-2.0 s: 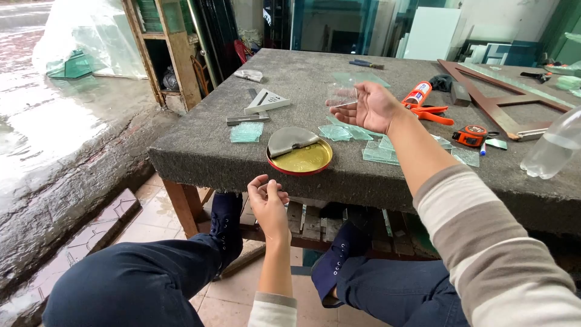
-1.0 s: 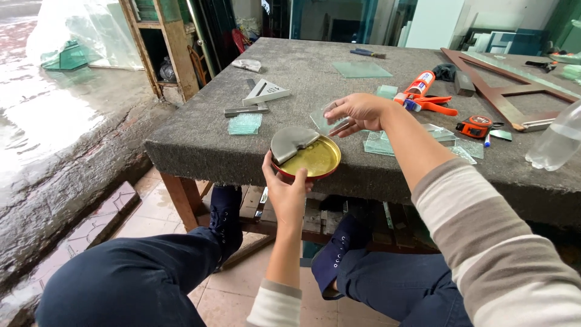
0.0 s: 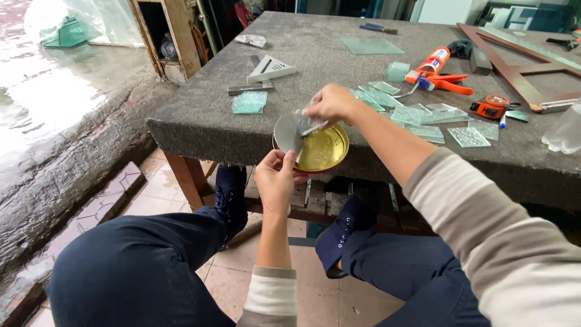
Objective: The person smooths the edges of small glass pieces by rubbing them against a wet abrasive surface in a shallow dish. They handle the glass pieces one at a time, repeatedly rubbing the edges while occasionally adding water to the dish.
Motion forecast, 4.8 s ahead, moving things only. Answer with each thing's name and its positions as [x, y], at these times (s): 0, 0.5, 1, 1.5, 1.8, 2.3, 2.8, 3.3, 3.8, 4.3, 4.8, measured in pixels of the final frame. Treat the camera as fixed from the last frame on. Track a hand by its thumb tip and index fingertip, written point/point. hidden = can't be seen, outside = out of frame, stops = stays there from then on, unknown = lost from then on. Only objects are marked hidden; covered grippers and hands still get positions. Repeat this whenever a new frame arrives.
small square glass piece: [310, 123] [306, 119] [300, 133] [304, 121] [307, 111] [296, 101] [295, 141] [297, 133] [294, 133] [289, 147] [296, 141]
left hand: [291, 152]/[293, 161] [289, 154]/[292, 164] [288, 154]/[291, 164] [290, 154]/[292, 164] [288, 155]/[289, 165] [279, 153]/[286, 162] [277, 157]/[284, 166] [278, 155]/[282, 164] [281, 158]/[284, 167] stops
right hand: [301, 115]/[307, 113] [302, 113]/[307, 113] [291, 127]/[295, 128] [300, 114]/[308, 115] [304, 106]/[308, 106] [299, 106]/[302, 101] [304, 143]/[296, 141] [306, 137]/[304, 136] [298, 143]/[299, 139] [303, 150]/[298, 144] [302, 147]/[303, 144]

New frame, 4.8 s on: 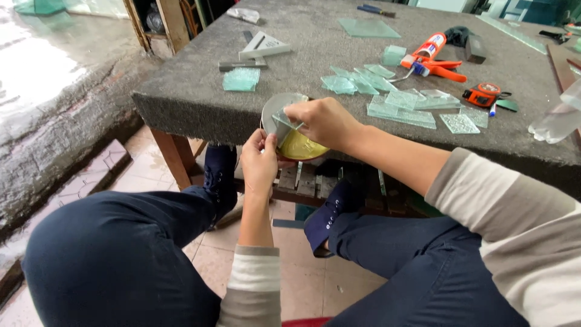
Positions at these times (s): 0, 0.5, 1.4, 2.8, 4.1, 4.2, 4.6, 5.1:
small square glass piece: [289, 119] [289, 115] [288, 115] [305, 100] [305, 120] [313, 105] [309, 120] [333, 89]
round gold tin dish with red rim: [296, 133] [295, 132] [295, 131] [306, 134] [312, 137] stops
grey half-round abrasive stone: [279, 113] [278, 113] [278, 111] [287, 122] [293, 119] stops
left hand: [272, 135]/[275, 147] [274, 131]/[274, 144] [273, 132]/[275, 144] [283, 138]/[282, 148] [288, 138]/[289, 148] stops
right hand: [295, 126]/[296, 122] [300, 124]/[300, 121] [298, 125]/[301, 124] [308, 90]/[308, 89] [306, 111]/[311, 116] [317, 97]/[325, 103] [311, 113]/[316, 118] [321, 90]/[329, 84]

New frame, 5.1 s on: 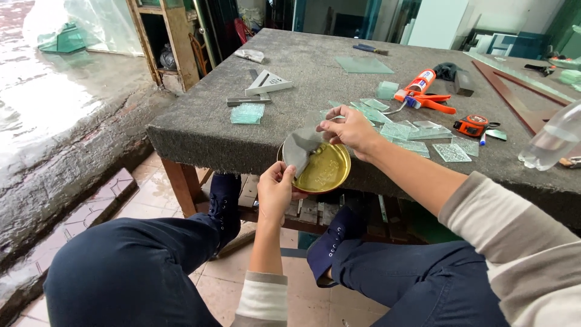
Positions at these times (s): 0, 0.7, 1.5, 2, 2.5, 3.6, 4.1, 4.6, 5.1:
small square glass piece: [330, 123] [316, 145] [308, 150] [306, 148] [316, 144] [307, 150] [308, 149] [310, 145] [316, 143]
right hand: [320, 124]/[327, 119] [311, 142]/[318, 136] [305, 149]/[315, 148] [305, 150]/[311, 150] [310, 148]/[319, 147] [305, 151]/[314, 135] [307, 145]/[319, 133] stops

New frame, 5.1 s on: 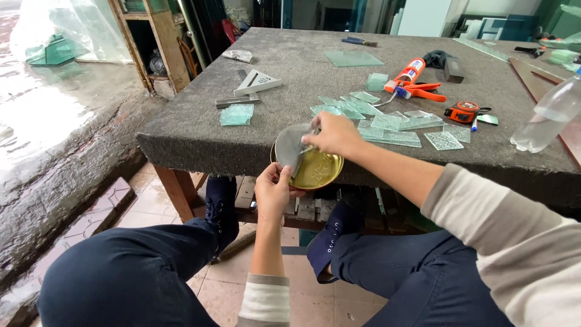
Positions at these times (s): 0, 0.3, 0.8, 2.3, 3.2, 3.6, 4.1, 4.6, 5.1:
small square glass piece: [307, 140] [308, 125] [299, 141] [306, 138] [310, 138] [318, 117] [319, 121] [296, 143] [297, 142]
left hand: [284, 167]/[287, 176] [283, 168]/[287, 177] [273, 165]/[281, 172] [282, 166]/[288, 173] [281, 167]/[287, 175] [281, 167]/[288, 175] [282, 167]/[288, 175] [274, 165]/[276, 165] [275, 164]/[279, 174]
right hand: [301, 141]/[311, 131] [307, 127]/[315, 122] [313, 136]/[309, 138] [304, 135]/[308, 128] [307, 135]/[315, 137] [316, 121]/[320, 119] [313, 121]/[318, 119] [316, 137]/[302, 139] [312, 136]/[304, 143]

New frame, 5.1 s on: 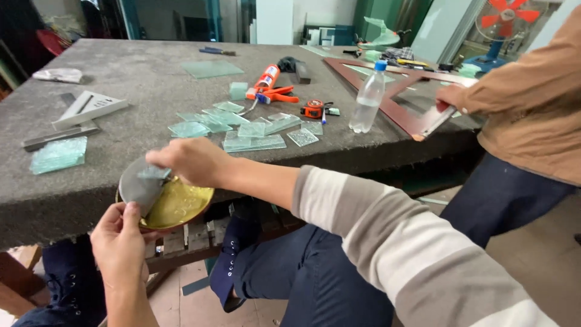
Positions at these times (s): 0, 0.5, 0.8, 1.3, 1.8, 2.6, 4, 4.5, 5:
small square glass piece: [155, 172] [150, 175] [156, 175] [156, 178] [160, 179] [155, 191] [157, 187] [145, 156] [163, 168]
round gold tin dish with red rim: [166, 198] [158, 202] [166, 202] [180, 202] [177, 200] [173, 202] [172, 201] [176, 196] [178, 198]
right hand: [172, 161]/[165, 171] [173, 169]/[142, 167] [180, 162]/[156, 166] [179, 171]/[159, 175] [175, 169]/[172, 174] [174, 182]/[167, 182] [175, 175]/[168, 180] [149, 156]/[151, 152] [161, 171]/[176, 167]

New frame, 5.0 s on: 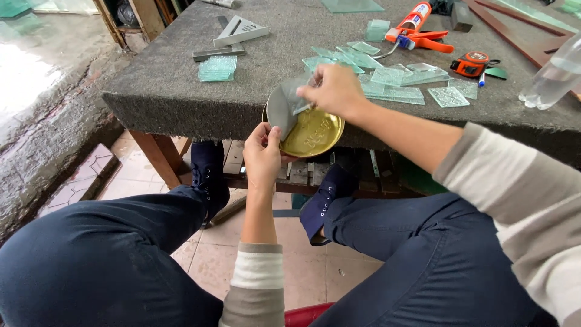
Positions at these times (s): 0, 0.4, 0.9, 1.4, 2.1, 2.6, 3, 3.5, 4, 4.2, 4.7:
small square glass piece: [298, 94] [288, 115] [297, 107] [309, 82] [303, 92] [311, 97] [307, 110] [301, 113] [309, 101] [311, 94] [307, 94]
left hand: [271, 129]/[278, 137] [272, 130]/[278, 137] [275, 130]/[279, 138] [275, 130]/[281, 139] [285, 128]/[285, 140] [285, 129]/[285, 142] stops
right hand: [296, 98]/[308, 97] [287, 106]/[301, 105] [290, 100]/[307, 100] [306, 83]/[315, 78] [312, 89]/[311, 80] [312, 100]/[314, 84] [303, 97]/[325, 111] [298, 105]/[317, 113] [307, 95]/[329, 103] [308, 93]/[325, 103] [305, 93]/[323, 103]

